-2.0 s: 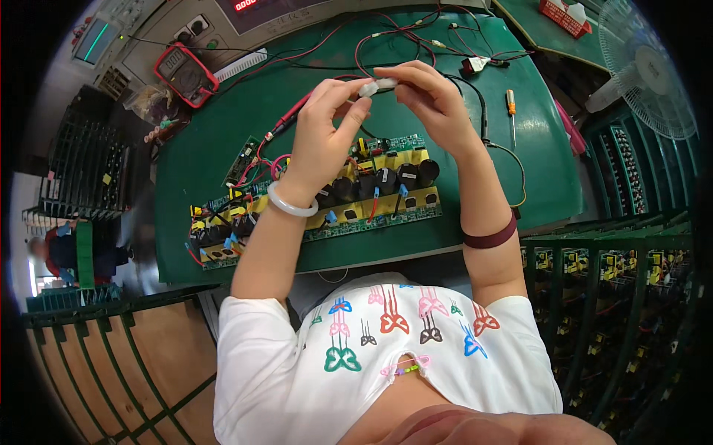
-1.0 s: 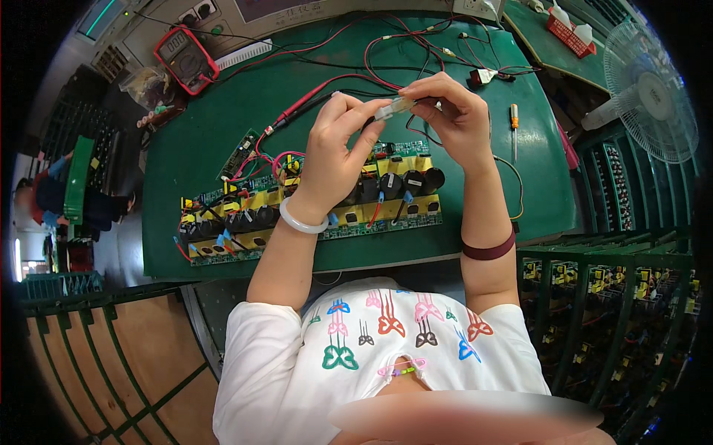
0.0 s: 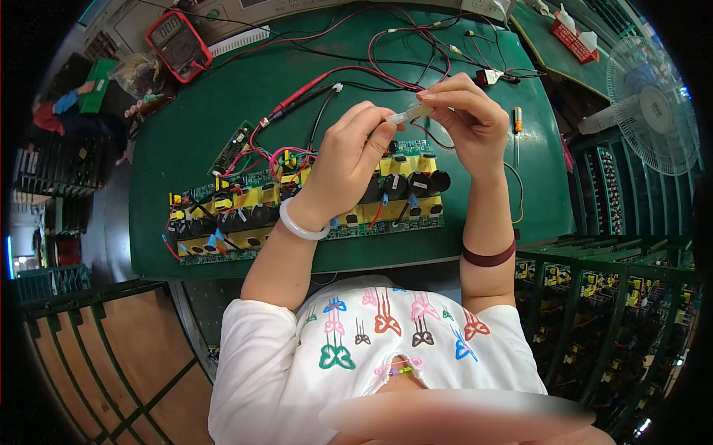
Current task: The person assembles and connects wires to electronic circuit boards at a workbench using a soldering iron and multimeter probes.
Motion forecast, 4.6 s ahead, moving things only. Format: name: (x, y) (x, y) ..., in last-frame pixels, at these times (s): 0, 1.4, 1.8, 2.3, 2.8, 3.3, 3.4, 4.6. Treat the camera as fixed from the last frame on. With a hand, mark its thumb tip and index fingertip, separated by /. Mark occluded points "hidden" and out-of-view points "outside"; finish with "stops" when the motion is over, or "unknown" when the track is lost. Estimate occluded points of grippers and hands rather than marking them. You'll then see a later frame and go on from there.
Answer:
white plug on thick black cable: (397, 118) (376, 112) (380, 114) (407, 149) (447, 192) stops
white connector on thin red-black wires: (418, 110) (386, 108) (390, 110) (421, 144) (455, 193) stops
white taped switch with wires: (488, 78) (494, 80) (557, 98) (598, 103) hidden (623, 167) stops
left hand: (395, 125)/(396, 124) (365, 127)/(384, 93) (366, 131)/(384, 95) (396, 148)/(416, 123) (512, 23)/(555, 74) outside outside (575, 126)/(615, 81)
right hand: (428, 112)/(422, 95) (478, 80)/(484, 69) (552, 97)/(554, 84) (605, 110)/(598, 88) unknown

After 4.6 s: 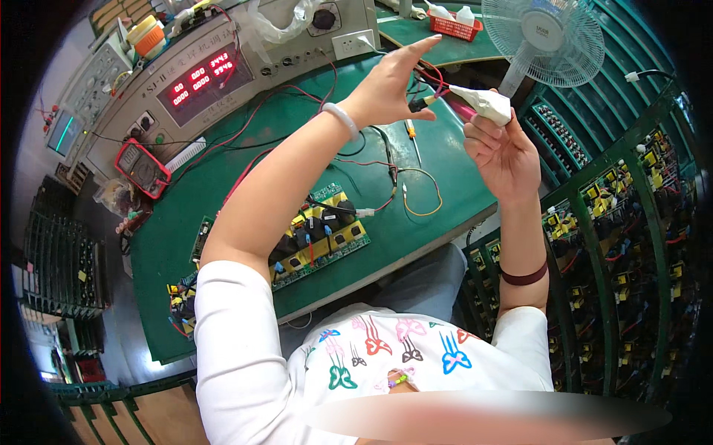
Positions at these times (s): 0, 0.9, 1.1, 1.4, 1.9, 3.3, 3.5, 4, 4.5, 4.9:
white taped switch with wires: (491, 107) (452, 147) (453, 151) (451, 154) (435, 153) stops
gray test probe with yellow ground lead: (392, 168) (392, 168) (392, 168) (392, 168) (392, 168) (409, 134) (402, 178) (392, 231) (394, 207) (332, 137)
left hand: (436, 103)/(439, 41) (381, 133)/(394, 106) (360, 170)/(371, 161) (332, 164)/(351, 159) (342, 275)/(358, 264) (429, 267)/(430, 256) (377, 323)/(381, 313) (325, 324)/(328, 319) (328, 316)/(330, 308) (331, 291)/(328, 285)
right hand: (511, 109)/(491, 91) (444, 146)/(449, 140) (447, 155)/(453, 143) (446, 164)/(445, 150) (440, 141)/(435, 135) (398, 118)/(400, 127) (401, 158)/(393, 161) (385, 236)/(385, 225) (390, 207)/(389, 200) (327, 142)/(326, 139)

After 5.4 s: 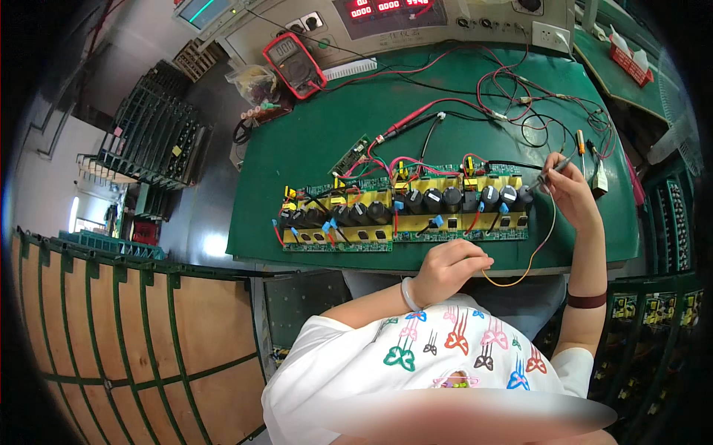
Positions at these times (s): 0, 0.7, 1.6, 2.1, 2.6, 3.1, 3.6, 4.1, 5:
gray test probe with yellow ground lead: (551, 171) (551, 236) (535, 247) (531, 247) (539, 249) (539, 248) (537, 249) stops
left hand: (481, 269)/(488, 262) (478, 265)/(479, 259) (478, 253)/(484, 248) (478, 250)/(482, 246) (485, 254)/(486, 247) (487, 253)/(487, 244) (488, 257)/(489, 246) (476, 262)/(480, 253) (480, 259)/(487, 255)
right hand: (550, 169)/(550, 169) (538, 240)/(545, 231) (521, 246)/(529, 240) (515, 243)/(523, 237) (520, 244)/(527, 241) (520, 242)/(527, 240) (520, 244)/(528, 240) (523, 249)/(533, 247) (525, 249)/(535, 245)

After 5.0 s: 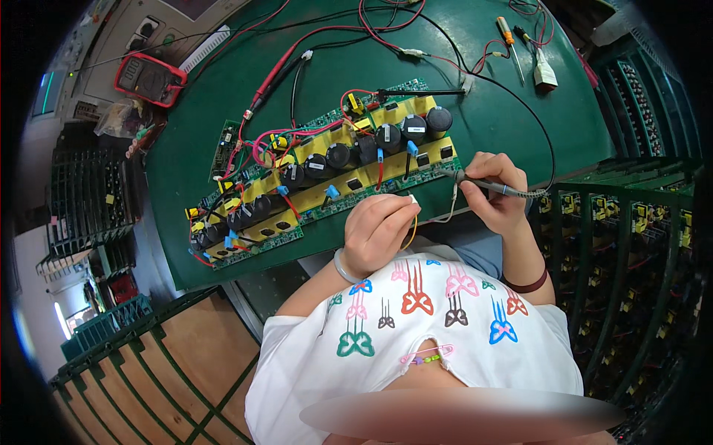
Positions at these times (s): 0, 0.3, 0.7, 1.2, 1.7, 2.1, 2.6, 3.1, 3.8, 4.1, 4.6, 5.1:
gray test probe with yellow ground lead: (482, 184) (479, 187) (479, 185) (474, 189) (483, 193) (482, 187) (482, 185) (482, 191) (518, 116) (504, 78) stops
left hand: (410, 210)/(414, 207) (409, 210)/(412, 205) (409, 207)/(411, 202) (410, 204)/(413, 198) (419, 205)/(421, 197) (419, 201)/(419, 192) (419, 200)/(419, 191) (418, 204)/(418, 193) (462, 220)/(467, 211) (495, 173)/(498, 169) (485, 216)/(496, 195) (202, 191)/(200, 190)
right hand: (463, 183)/(474, 177) (459, 184)/(472, 179) (458, 183)/(470, 179) (451, 187)/(465, 183) (458, 181)/(469, 181) (455, 176)/(467, 176) (454, 174)/(467, 175) (454, 177)/(467, 179) (513, 105)/(511, 99) (534, 60)/(538, 52) (541, 83)/(533, 71) (550, 86)/(538, 61)

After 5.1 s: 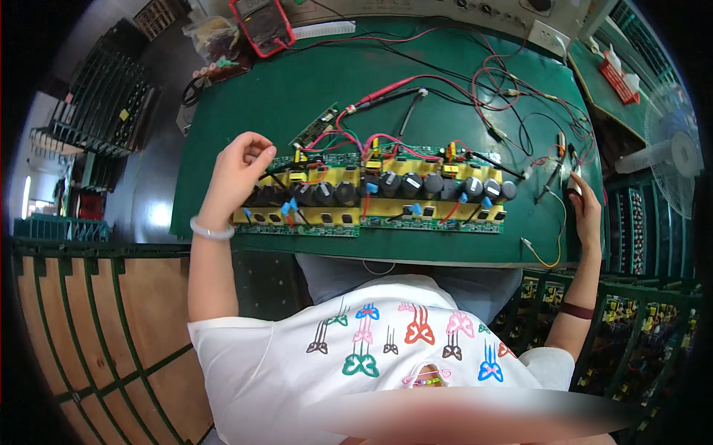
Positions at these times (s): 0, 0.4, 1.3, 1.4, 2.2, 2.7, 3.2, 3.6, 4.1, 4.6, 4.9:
small green circuit board: (315, 127) (316, 129) (325, 97) (320, 95) (325, 51) (315, 73) (328, 98) (331, 105) (319, 94) (330, 127) (357, 113)
left hand: (274, 149)/(269, 147) (304, 152)/(286, 145) (303, 106)/(296, 103) (301, 104)/(292, 103) (294, 66)/(272, 58) (299, 89)/(285, 70) (310, 115)/(314, 83) (325, 128)/(320, 95) (315, 112)/(322, 82) (316, 128)/(335, 110) (337, 115)/(363, 94)

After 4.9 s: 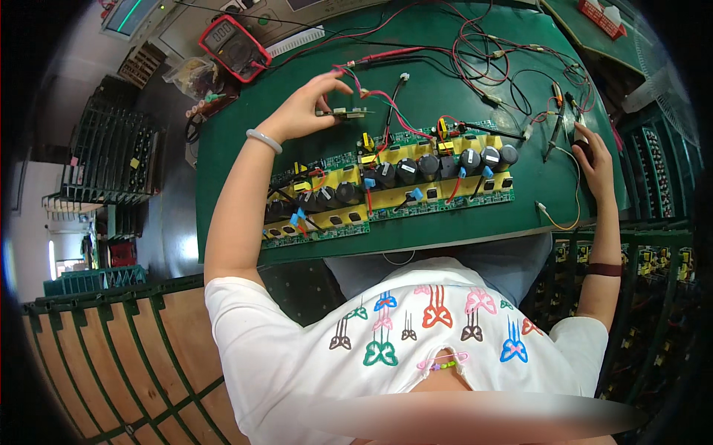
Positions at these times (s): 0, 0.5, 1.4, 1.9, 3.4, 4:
white plug on thick black cable: (526, 136) (526, 136) (526, 136) (526, 136) (503, 82) (495, 85)
white connector on thin red-black wires: (529, 129) (529, 129) (529, 129) (529, 129) (501, 82) (509, 88)
left hand: (328, 119)/(347, 93) (340, 110)/(355, 100) (432, 138)/(429, 131) (456, 118)/(454, 106) (500, 95)/(502, 79) (488, 94)/(488, 80)
right hand: (576, 146)/(577, 123) (576, 147)/(577, 124) (577, 147)/(577, 124) (574, 145)/(576, 123) (517, 95)/(519, 82) (528, 99)/(522, 85)

